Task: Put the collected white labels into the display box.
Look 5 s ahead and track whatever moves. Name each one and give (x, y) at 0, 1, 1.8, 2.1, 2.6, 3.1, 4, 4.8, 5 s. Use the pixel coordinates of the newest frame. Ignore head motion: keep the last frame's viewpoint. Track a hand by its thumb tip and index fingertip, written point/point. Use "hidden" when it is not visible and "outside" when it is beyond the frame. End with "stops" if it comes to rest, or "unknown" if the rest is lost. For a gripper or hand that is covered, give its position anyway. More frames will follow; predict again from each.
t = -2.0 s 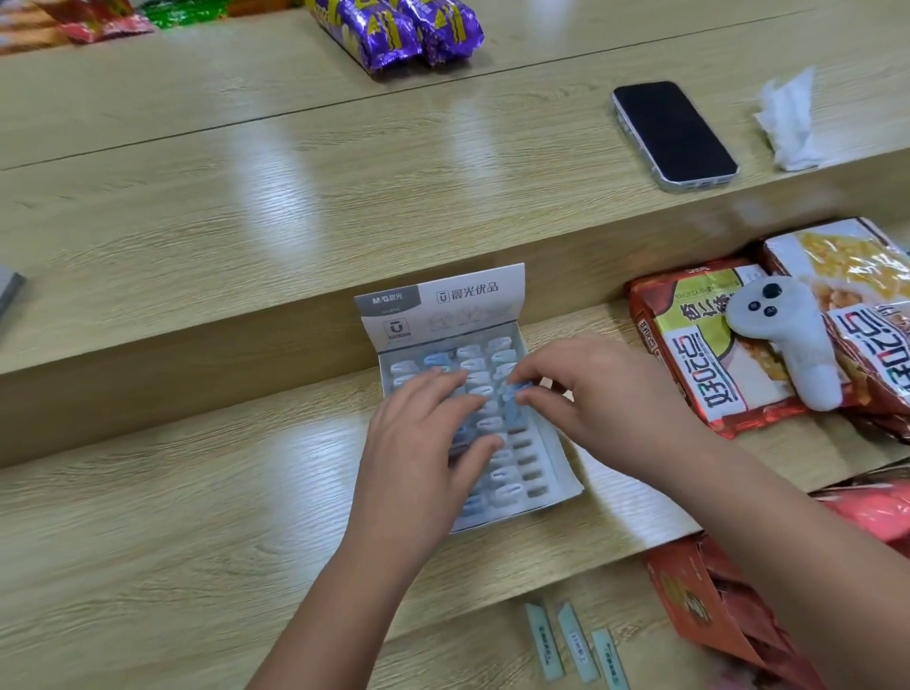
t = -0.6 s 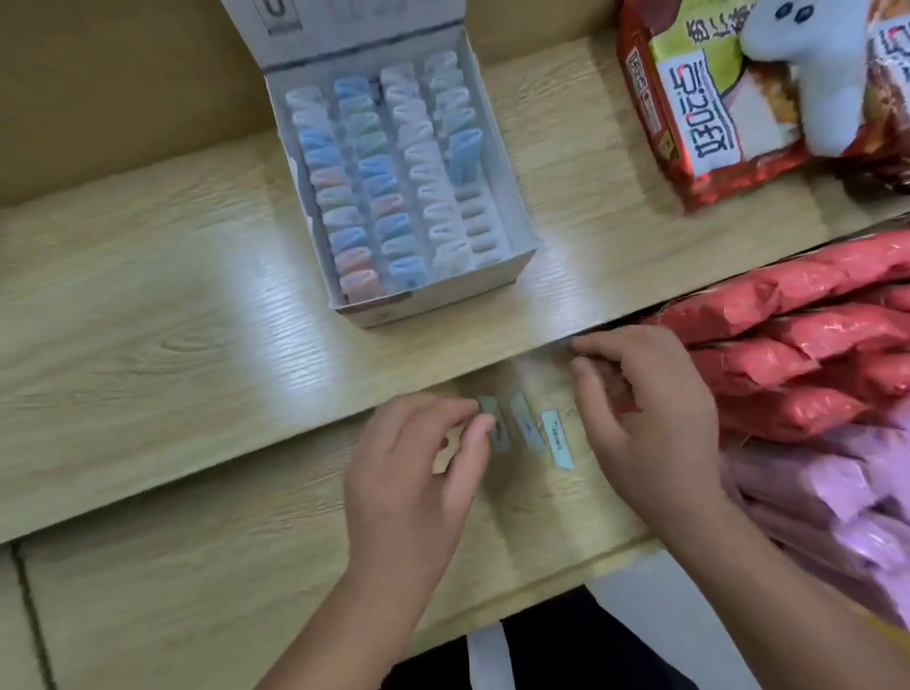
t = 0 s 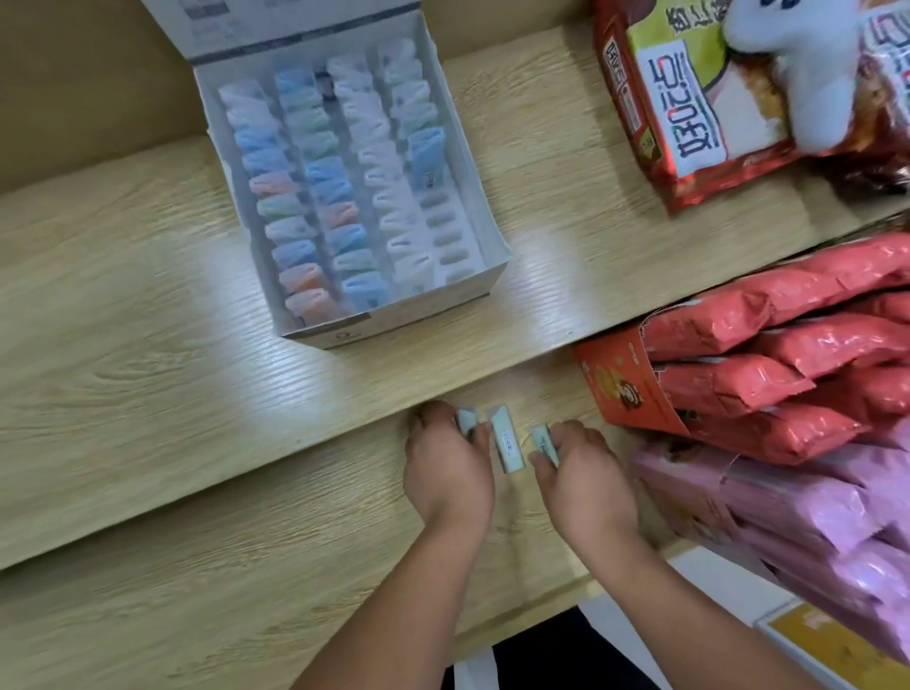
pale green label: (545, 444) (531, 55) (408, 137) (410, 139) (418, 156) (422, 157) stops
pale green label: (466, 423) (324, 4) (326, 57) (325, 53) (358, 78) (399, 83) (431, 178) (438, 188) (438, 185)
left hand: (479, 416)/(456, 418) outside (335, 70)/(341, 19) (336, 66)/(343, 13) (353, 102)/(368, 38) (397, 107)/(396, 57) (325, 122)/(368, 48) (354, 140)/(387, 64) (267, 221)/(269, 141)
right hand: (537, 455)/(552, 448) (575, 79)/(532, 14) (430, 139)/(409, 118) (432, 139)/(412, 121) (449, 177)/(443, 162) (391, 65)/(359, 28) (444, 162)/(451, 154) (473, 172)/(457, 148) (586, 261)/(558, 244)

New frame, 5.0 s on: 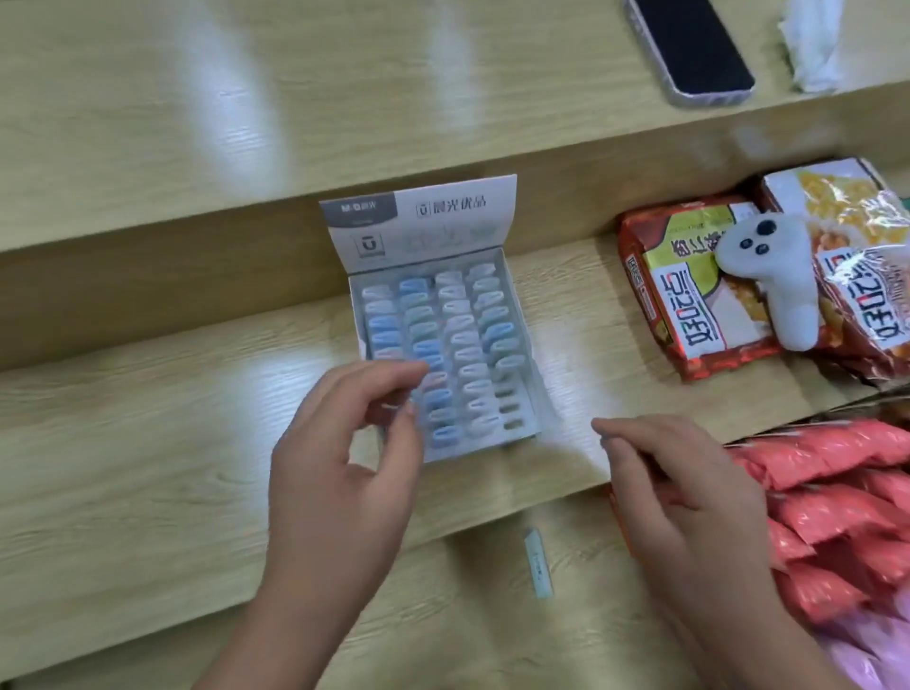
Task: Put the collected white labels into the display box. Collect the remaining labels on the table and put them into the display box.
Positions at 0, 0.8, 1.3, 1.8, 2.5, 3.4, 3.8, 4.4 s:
pale mint label: (537, 563) (547, 555) (600, 410) (518, 375) (500, 386) hidden hidden hidden
left hand: (409, 409)/(431, 376) (494, 560)/(495, 527) (450, 402)/(461, 368) (461, 404)/(471, 360) (468, 396)/(475, 356) outside unknown
right hand: (620, 444)/(599, 428) (536, 559)/(534, 548) (601, 391)/(585, 388) (523, 368)/(517, 353) (522, 386)/(515, 382) outside outside outside

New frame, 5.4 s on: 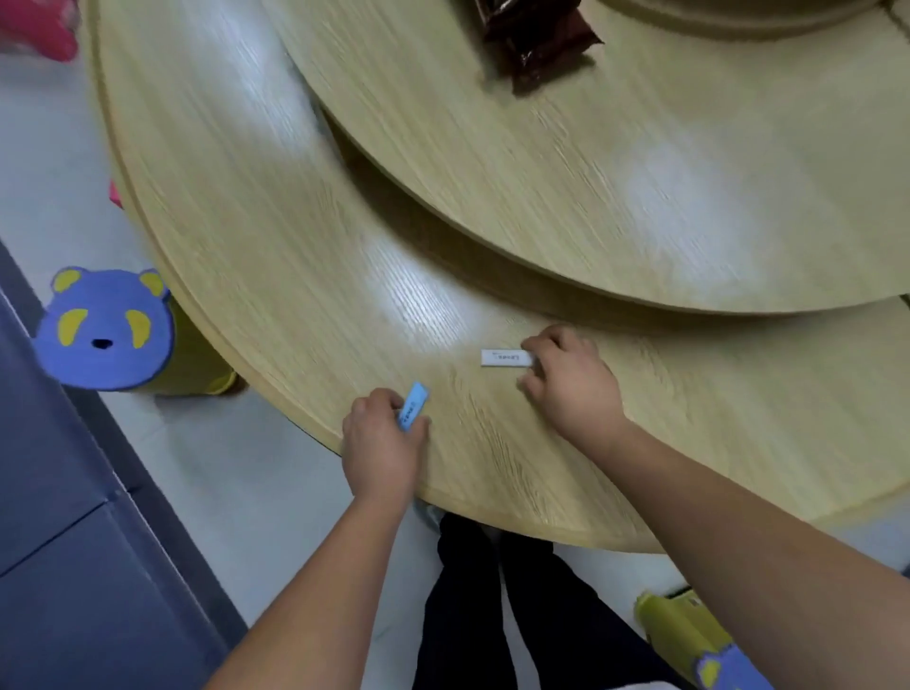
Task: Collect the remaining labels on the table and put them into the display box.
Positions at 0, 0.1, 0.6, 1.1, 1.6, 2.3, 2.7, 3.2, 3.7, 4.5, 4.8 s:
blue label: (412, 405) (418, 402) (516, 395) outside outside outside outside outside outside outside outside
white label: (508, 359) (509, 358) (630, 444) outside outside outside outside outside outside outside outside
left hand: (425, 417)/(403, 406) (425, 413)/(409, 409) (517, 404)/(524, 421) outside outside outside outside outside outside outside outside
right hand: (525, 376)/(527, 347) (524, 374)/(529, 356) (636, 442)/(638, 444) outside outside outside outside outside outside outside outside

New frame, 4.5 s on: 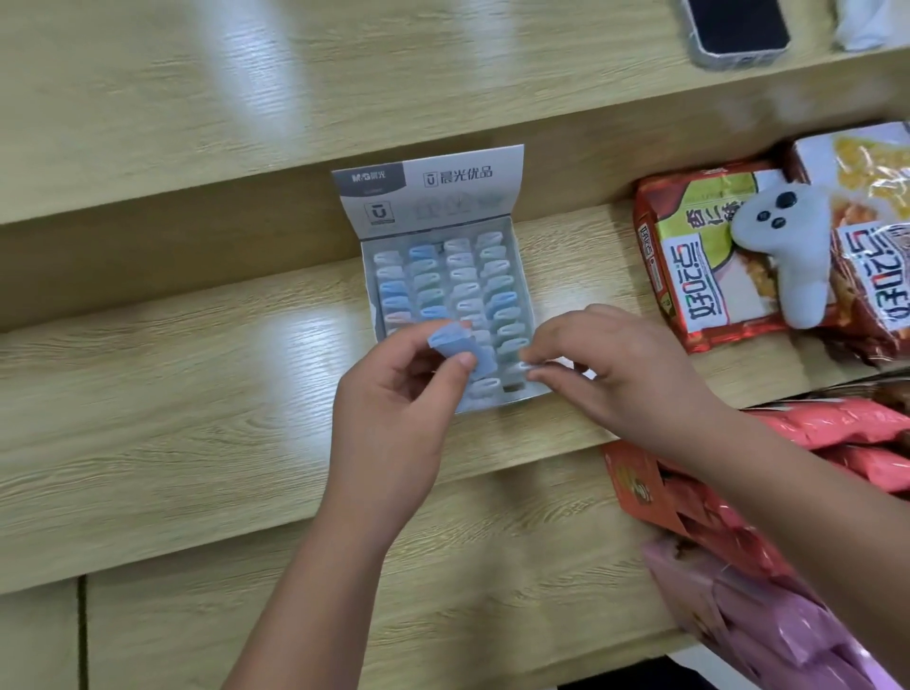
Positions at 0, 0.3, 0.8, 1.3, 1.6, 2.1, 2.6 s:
blue label: (461, 349) (448, 360) (528, 349) (549, 361) (533, 389) (520, 383) (515, 385)
left hand: (465, 357)/(478, 332) (453, 371)/(462, 342) (530, 358)/(537, 351) (466, 382)/(484, 355) (469, 408)/(476, 386) (471, 413)/(473, 385) (472, 418)/(477, 393)
right hand: (531, 369)/(532, 357) (533, 377)/(527, 369) (537, 355)/(520, 328) (562, 355)/(554, 333) (542, 390)/(537, 376) (537, 378)/(535, 369) (548, 398)/(520, 385)

